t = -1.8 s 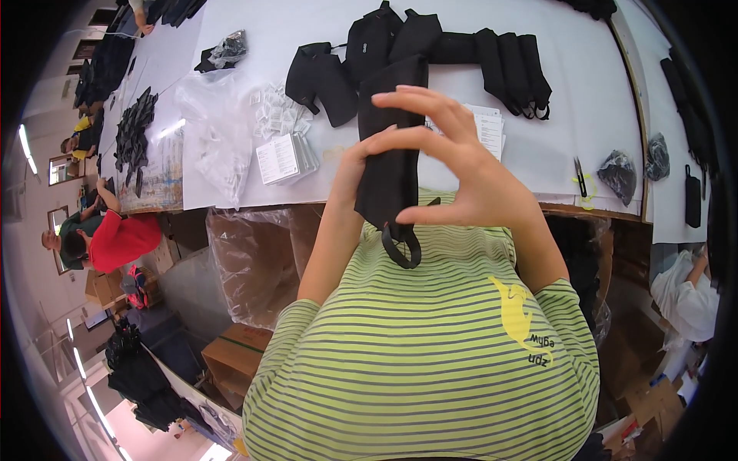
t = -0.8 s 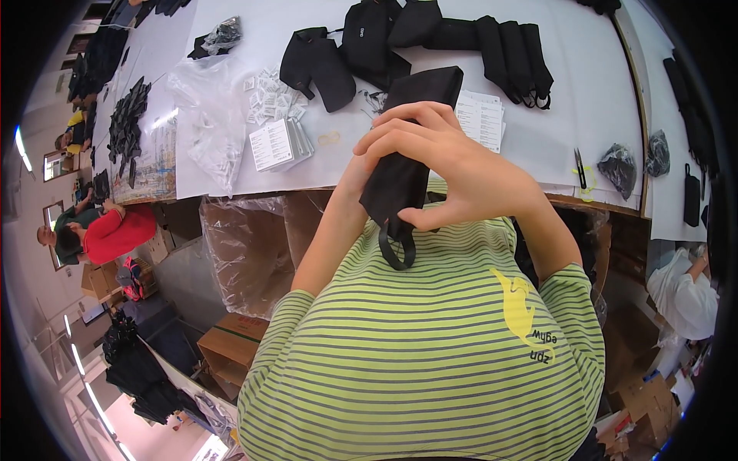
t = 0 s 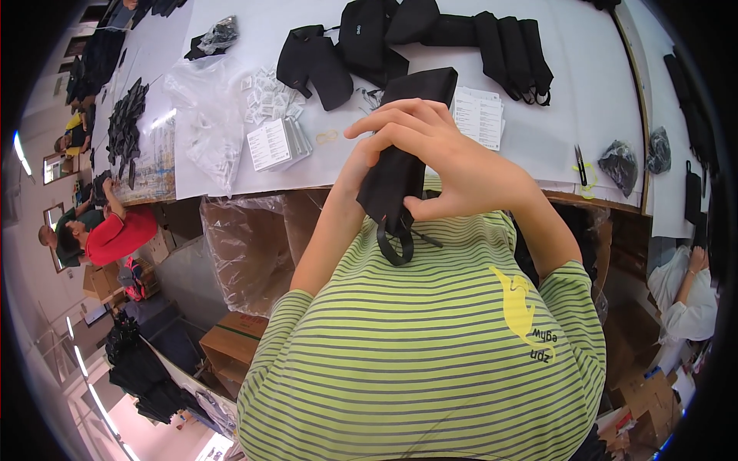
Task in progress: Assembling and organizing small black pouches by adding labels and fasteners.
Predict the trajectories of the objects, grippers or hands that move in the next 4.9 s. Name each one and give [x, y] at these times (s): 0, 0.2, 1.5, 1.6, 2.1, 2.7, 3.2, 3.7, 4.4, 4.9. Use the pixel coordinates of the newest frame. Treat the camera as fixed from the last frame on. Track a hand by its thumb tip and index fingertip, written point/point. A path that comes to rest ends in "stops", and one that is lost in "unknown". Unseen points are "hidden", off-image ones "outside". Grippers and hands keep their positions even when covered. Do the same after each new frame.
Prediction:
black zippered pouch: [399, 161] [388, 140] [342, 127] stops
left hand: [395, 130]/[410, 117] [375, 114]/[397, 107] [287, 136]/[334, 103] stops
right hand: [410, 202]/[380, 165] [410, 185]/[397, 143] [426, 163]/[435, 151] [427, 163]/[437, 148] [424, 167]/[443, 144] [423, 167]/[439, 145] [423, 168]/[437, 143] [423, 168]/[434, 143] stops

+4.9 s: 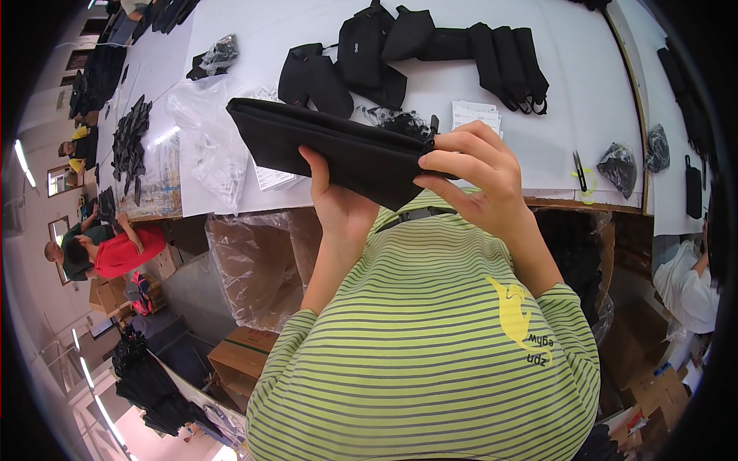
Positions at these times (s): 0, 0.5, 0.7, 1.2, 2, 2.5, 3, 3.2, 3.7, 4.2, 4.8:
black zippered pouch: [345, 150] [344, 151] [344, 151] [369, 153] [413, 165] [420, 169] [432, 188] [482, 136] [542, 63] stops
black string tag fastener: hidden hidden hidden hidden hidden hidden hidden hidden hidden [380, 165] [416, 169]
left hand: [293, 156]/[334, 125] [292, 157]/[333, 126] [292, 157]/[332, 126] [286, 154]/[313, 124] [381, 203]/[375, 161] [382, 183]/[378, 150] [396, 179]/[401, 170] [382, 161]/[388, 145] [387, 177]/[378, 167] [379, 167]/[375, 168] [407, 204]/[401, 204]
right hand: [422, 183]/[430, 159] [419, 185]/[432, 161] [420, 184]/[434, 161] [447, 167]/[464, 140] [484, 134]/[475, 133] [456, 163]/[460, 137] [469, 185]/[454, 164] [508, 128]/[498, 114] [546, 93]/[557, 59] [456, 131]/[449, 132] [430, 124]/[422, 132]

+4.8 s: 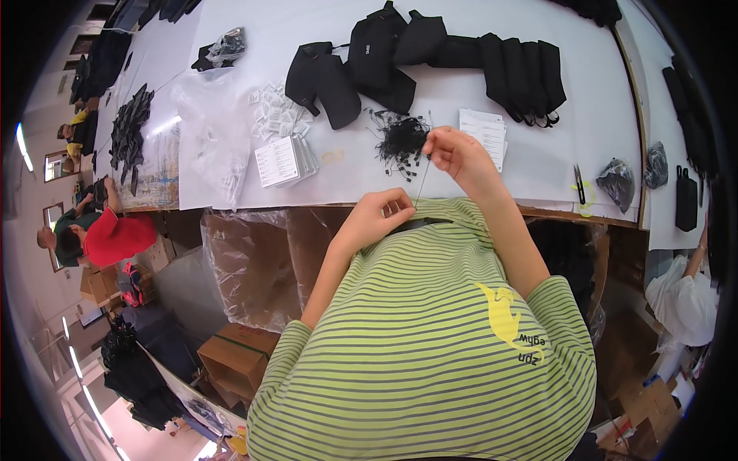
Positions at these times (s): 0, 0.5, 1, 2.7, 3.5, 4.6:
black and white hang tag: [276, 163] [277, 160] [337, 156] [429, 181] [532, 148] [511, 159]
black string tag fastener: [423, 175] [443, 147] [424, 159] [439, 159] [543, 161] [526, 165]
left hand: [411, 210]/[405, 209] [282, 164]/[257, 159] [354, 154]/[328, 140] [432, 156]/[431, 157] [515, 120]/[538, 104] [531, 103]/[531, 93]
right hand: [440, 132]/[432, 139] [453, 140]/[450, 149] [428, 161]/[429, 168] [446, 165]/[447, 161] [548, 165]/[541, 166] [531, 166]/[527, 168]

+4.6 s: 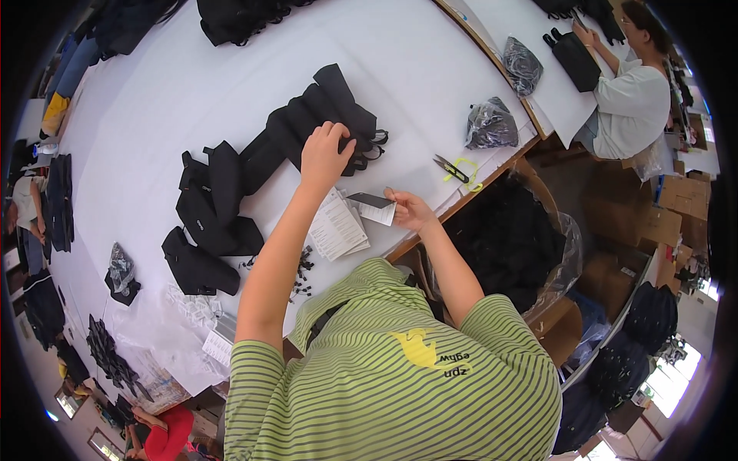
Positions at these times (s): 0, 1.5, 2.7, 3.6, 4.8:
black zippered pouch: [225, 180] [228, 165] [277, 271] [272, 309] [272, 309]
black and white hang tag: [372, 207] [378, 200] [357, 272] [302, 321] [322, 322]
black string tag fastener: [391, 196] [395, 188] [348, 262] [290, 322] [303, 319]
left hand: [353, 143]/[346, 136] [252, 176]/[233, 166] [309, 286]/[302, 282] [263, 333]/[268, 330] [304, 327]/[303, 326]
right hand: [396, 193]/[394, 199] [398, 188]/[397, 194] [351, 259]/[352, 257] [311, 313]/[307, 306] [306, 312]/[307, 312]

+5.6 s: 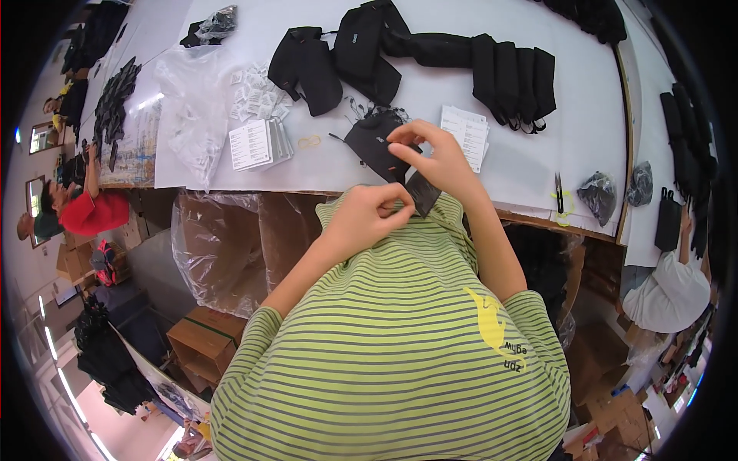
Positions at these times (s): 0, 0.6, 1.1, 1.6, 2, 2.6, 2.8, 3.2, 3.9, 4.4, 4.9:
black zippered pouch: [378, 145] [378, 141] [377, 171] [374, 174] [372, 167] [375, 174] [376, 177] [372, 175] [364, 199] [375, 202] [380, 199]
black and white hang tag: [422, 192] [424, 180] hidden hidden hidden hidden hidden [438, 217] [495, 107] [416, 111] [419, 90]
black string tag fastener: [409, 209] hidden hidden hidden hidden hidden hidden hidden [447, 131] [423, 155] [440, 147]
left hand: [408, 211]/[404, 207] [378, 171]/[375, 149] [377, 189]/[384, 175] [367, 193]/[376, 177] [363, 185]/[373, 167] [358, 192]/[372, 178] [356, 194]/[371, 182] [353, 196]/[361, 176] [348, 210]/[350, 187] [360, 219]/[361, 200] [364, 211]/[360, 192]
right hand: [392, 156]/[395, 145] [408, 146]/[406, 140] [406, 166]/[407, 159] [401, 174]/[401, 165] [405, 172]/[404, 164] [412, 182]/[411, 175] [413, 185]/[412, 178] [429, 150]/[403, 150] [509, 121]/[489, 117] [430, 110]/[413, 126] [428, 96]/[421, 114]

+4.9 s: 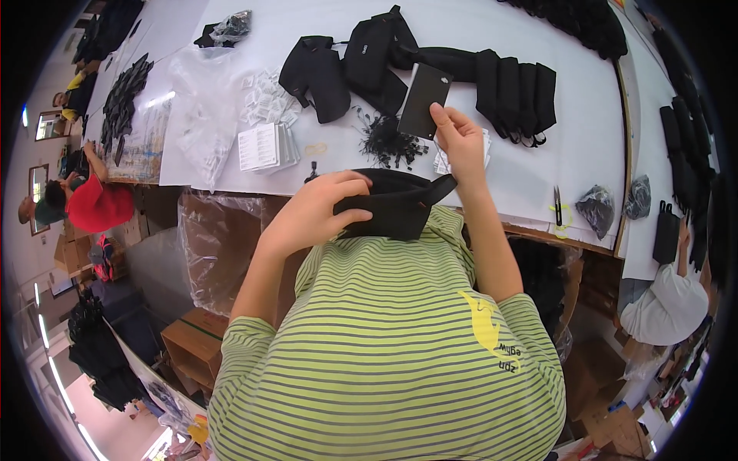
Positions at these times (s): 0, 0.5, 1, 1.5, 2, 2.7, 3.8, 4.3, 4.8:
black zippered pouch: [383, 204] [383, 194] [386, 184] [412, 119] [384, 113] [365, 126] [336, 118] [364, 130] [367, 147]
small white desiccant packet: hidden hidden [251, 100] [283, 64] [305, 69] hidden hidden hidden hidden
left hand: [367, 216]/[363, 198] [376, 210]/[372, 194] [269, 107]/[250, 101] [279, 62]/[272, 65] [305, 85]/[297, 75] [378, 133]/[369, 115] [338, 109]/[341, 98] [373, 154]/[363, 139] [378, 151]/[368, 135]
right hand: [431, 107]/[424, 125] [391, 196]/[401, 187] [417, 200]/[419, 189] [442, 141]/[443, 128] [417, 144]/[414, 131] [424, 129]/[407, 139] [412, 158]/[417, 113] [364, 196]/[336, 140] [455, 64]/[453, 55]

